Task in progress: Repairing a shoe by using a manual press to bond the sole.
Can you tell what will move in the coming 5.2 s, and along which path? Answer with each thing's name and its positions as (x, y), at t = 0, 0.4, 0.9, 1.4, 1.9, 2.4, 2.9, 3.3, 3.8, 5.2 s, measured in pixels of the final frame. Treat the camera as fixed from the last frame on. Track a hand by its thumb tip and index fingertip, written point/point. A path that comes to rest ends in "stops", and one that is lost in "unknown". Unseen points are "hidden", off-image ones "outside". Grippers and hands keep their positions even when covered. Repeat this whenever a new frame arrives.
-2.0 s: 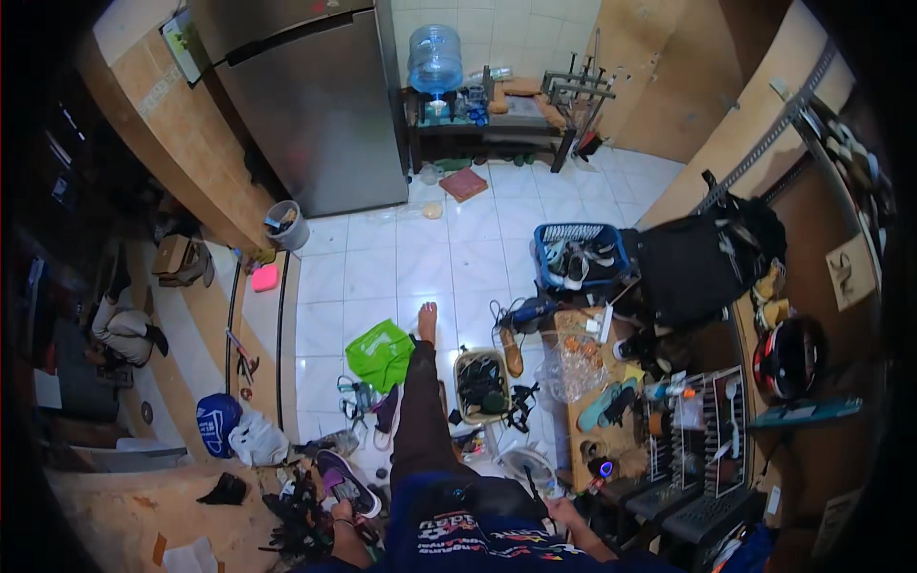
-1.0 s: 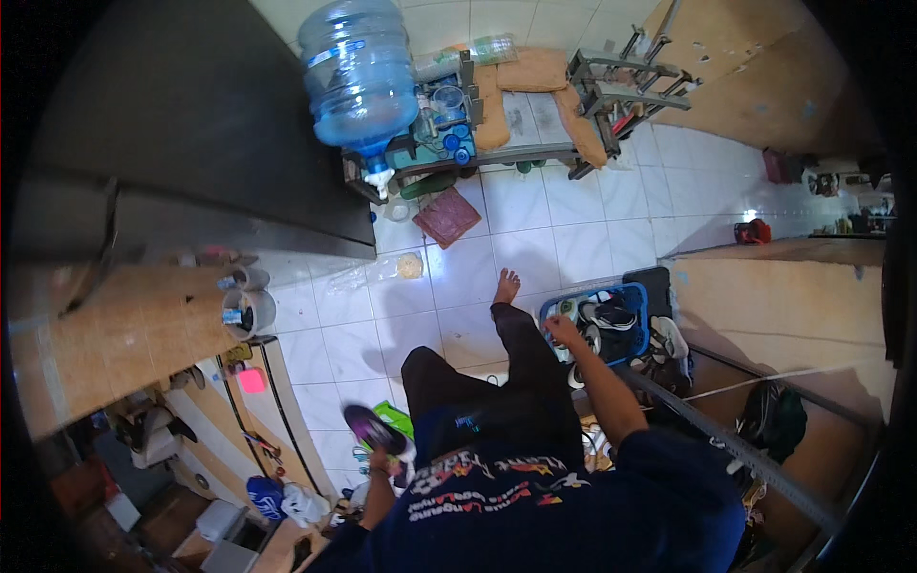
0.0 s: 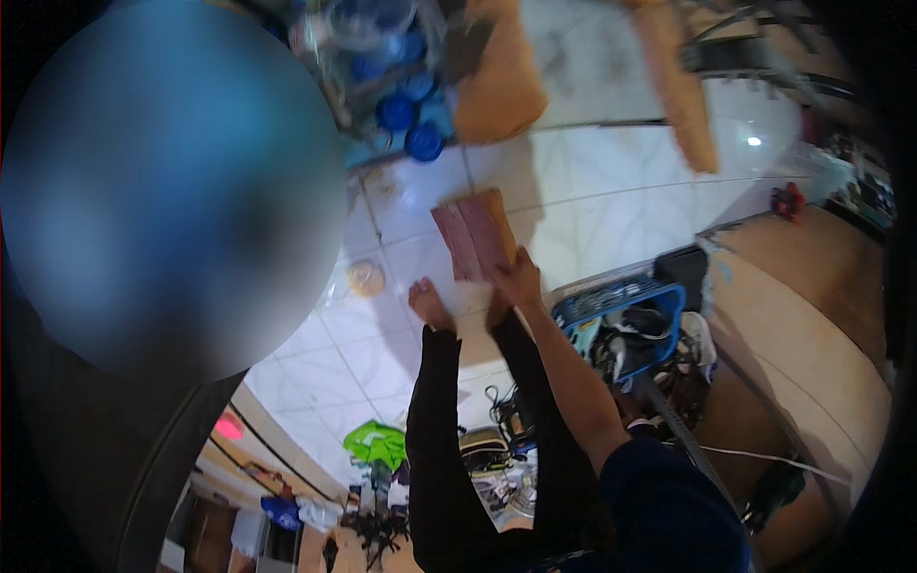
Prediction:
purple sneaker: hidden hidden (413, 484) (406, 428) (386, 408) (393, 418) (395, 411) (406, 374) (584, 96) (583, 74)
tan and reddish square pad: (476, 235) (768, 121) (589, 59) (574, 67) (587, 62) (568, 77) (581, 62) (581, 70) (623, 86) (623, 86)
metal press lever with screw clamps: (759, 60) (759, 60) (759, 60) (759, 60) (759, 60) (759, 60) (759, 60) (759, 60) (759, 60) (734, 112)
left hand: (408, 283)/(399, 283) (414, 283)/(405, 282) (446, 384)/(442, 385) (421, 474)/(426, 472) (400, 450)/(399, 452) (414, 456)/(411, 457) (419, 448)/(410, 449) (441, 444)/(425, 415) (619, 132)/(596, 151) (586, 120)/(568, 47)
right hand: (464, 272)/(486, 256) (684, 218)/(722, 159) (530, 131)/(529, 88) (567, 45)/(601, 19) (559, 50)/(599, 16) (532, 71)/(557, 33) (523, 90)/(533, 46) (532, 85)/(527, 59) (670, 129)/(650, 117) (826, 138)/(799, 128)

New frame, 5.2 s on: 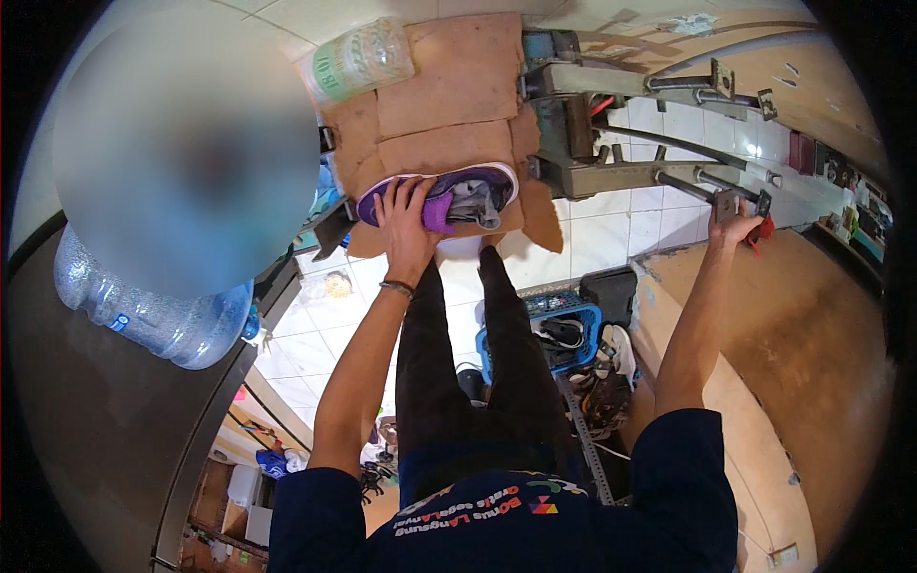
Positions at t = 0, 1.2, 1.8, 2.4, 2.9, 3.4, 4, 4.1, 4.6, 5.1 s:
purple sneaker: (441, 198) (439, 188) (427, 186) (413, 188) (401, 181) (404, 183) (404, 179) (399, 187) (413, 186) (426, 173)
metal press lever with screw clamps: (648, 175) (702, 229) (350, 296) (385, 285) (334, 292) (311, 279) (306, 297) (318, 302) (323, 318) (321, 294)
left hand: (443, 230)/(427, 182) (447, 212)/(427, 167) (444, 203)/(402, 182) (448, 194)/(414, 189) (383, 193)/(390, 190) (378, 201)/(388, 191) (386, 198)/(388, 189) (388, 202)/(385, 194) (444, 198)/(400, 216) (451, 182)/(397, 212)
right hand: (762, 207)/(739, 187) (852, 361)/(852, 287) (289, 312)/(267, 260) (294, 327)/(283, 259) (283, 286)/(281, 233) (277, 266)/(284, 221) (289, 278)/(290, 236) (293, 285)/(290, 246) (281, 307)/(278, 259) (282, 286)/(283, 231)

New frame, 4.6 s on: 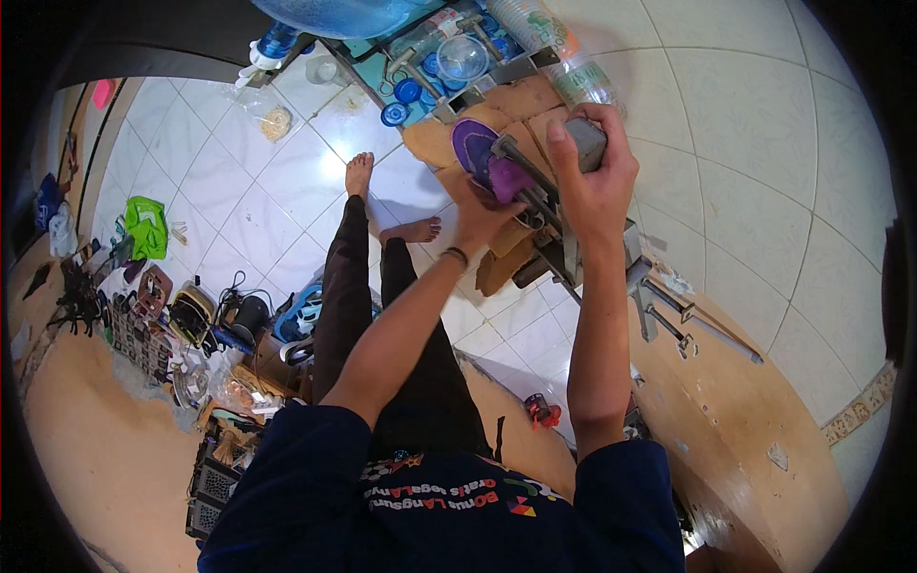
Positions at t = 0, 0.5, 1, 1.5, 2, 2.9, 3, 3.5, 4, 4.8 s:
purple sneaker: (494, 168) (512, 175) (513, 173) (502, 169) (528, 195) stops
metal press lever with screw clamps: (573, 186) (558, 167) (533, 141) (520, 138) (532, 156) (565, 195) (567, 194) (572, 201) stops
left hand: (512, 201)/(470, 167) (523, 200)/(480, 165) (535, 224)/(512, 176) (501, 217)/(500, 185) (497, 106)/(497, 100) (564, 129)/(553, 136) (564, 129)/(553, 136) (573, 131)/(562, 135) stops
right hand: (545, 130)/(572, 120) (528, 115)/(560, 108) (504, 90)/(533, 94) (539, 91)/(530, 102) (600, 213)/(629, 205) (548, 356)/(563, 343) (617, 327)/(642, 303) (626, 306)/(640, 276) (560, 376)/(564, 367) (602, 308)/(618, 275)

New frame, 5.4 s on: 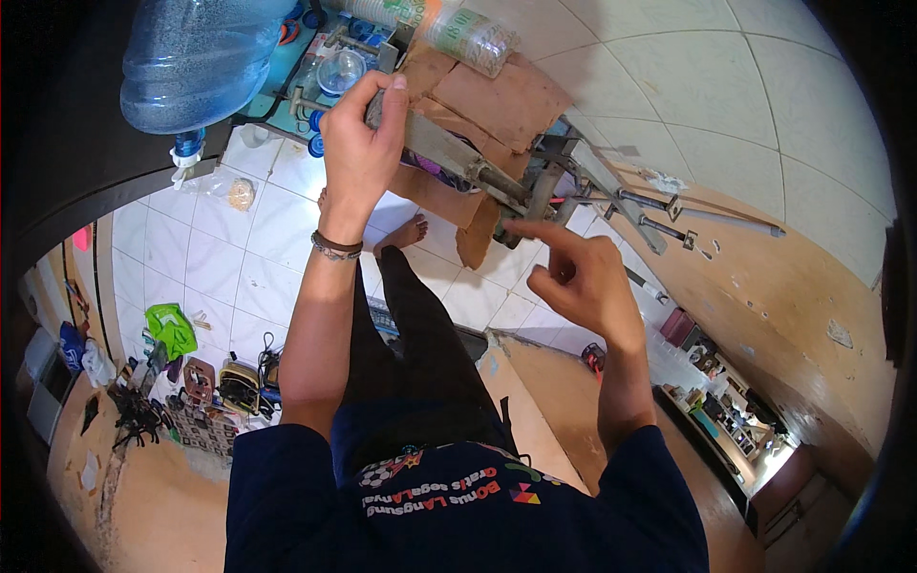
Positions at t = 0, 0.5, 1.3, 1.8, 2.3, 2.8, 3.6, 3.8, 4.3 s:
left hand: (403, 83)/(399, 90) (402, 78)/(397, 86) (396, 78)/(392, 89) (376, 85)/(381, 98) (382, 80)/(389, 96) (376, 81)/(385, 98) stops
right hand: (549, 269)/(527, 215) (556, 269)/(548, 212) (557, 243)/(555, 196) (572, 228)/(564, 176) (543, 245)/(542, 220) (572, 229)/(575, 201) (561, 239)/(563, 215) (547, 259)/(544, 239) (556, 262)/(552, 236)

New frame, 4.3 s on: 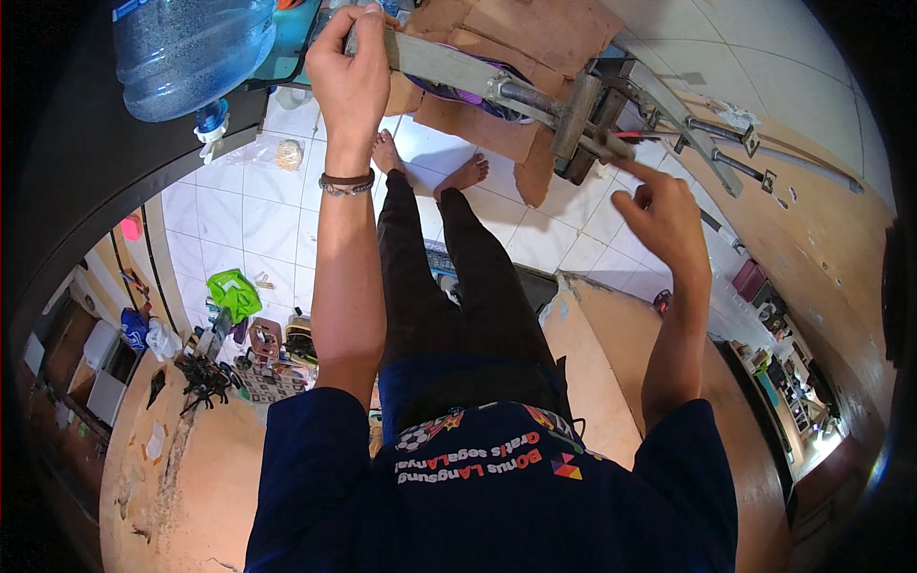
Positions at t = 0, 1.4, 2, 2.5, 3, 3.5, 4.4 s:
metal press lever with screw clamps: (456, 70) (457, 68) (456, 63) (462, 62) (453, 59) (453, 59) (428, 70)
left hand: (370, 11)/(391, 25) (375, 11)/(395, 24) (380, 2)/(391, 23) (381, 1)/(394, 21) (375, 7)/(389, 21) outside/(375, 1) (375, 27)/(378, 38)
right hand: (620, 196)/(615, 166) (632, 212)/(617, 160) (634, 202)/(611, 152) (643, 190)/(631, 147) (620, 177)/(599, 126) (642, 191)/(615, 154) (430, 45)/(428, 28)

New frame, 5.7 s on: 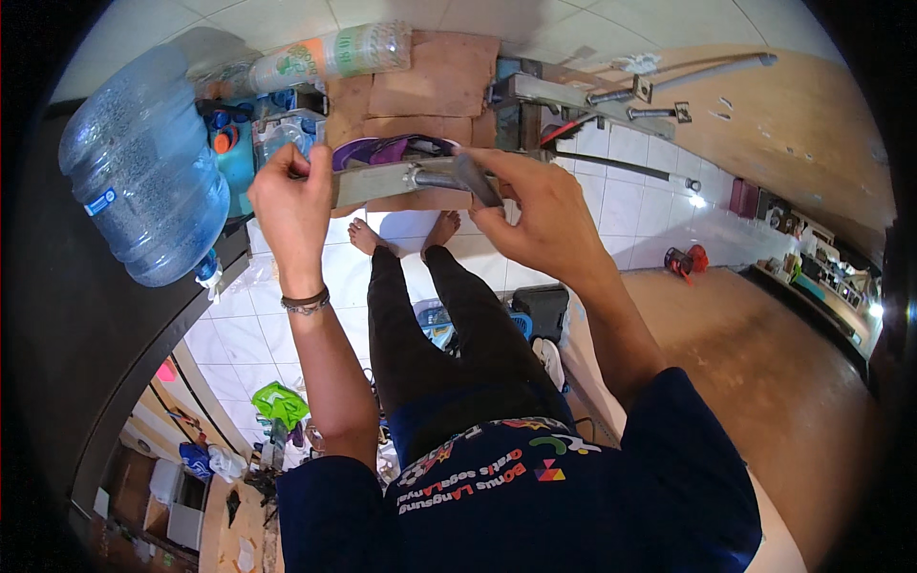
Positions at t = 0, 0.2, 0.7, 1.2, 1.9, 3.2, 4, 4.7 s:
left hand: (318, 147)/(303, 177) (296, 150)/(282, 179) (304, 138)/(281, 170) (301, 137)/(278, 171) (303, 134)/(288, 173) (308, 149)/(297, 180) (301, 147)/(288, 178) (301, 147)/(288, 177)
right hand: (483, 208)/(475, 168) (495, 240)/(496, 222) (508, 252)/(482, 213) (517, 200)/(504, 150) (502, 202)/(485, 163) (509, 229)/(470, 205) (555, 186)/(546, 139) (534, 202)/(517, 168)

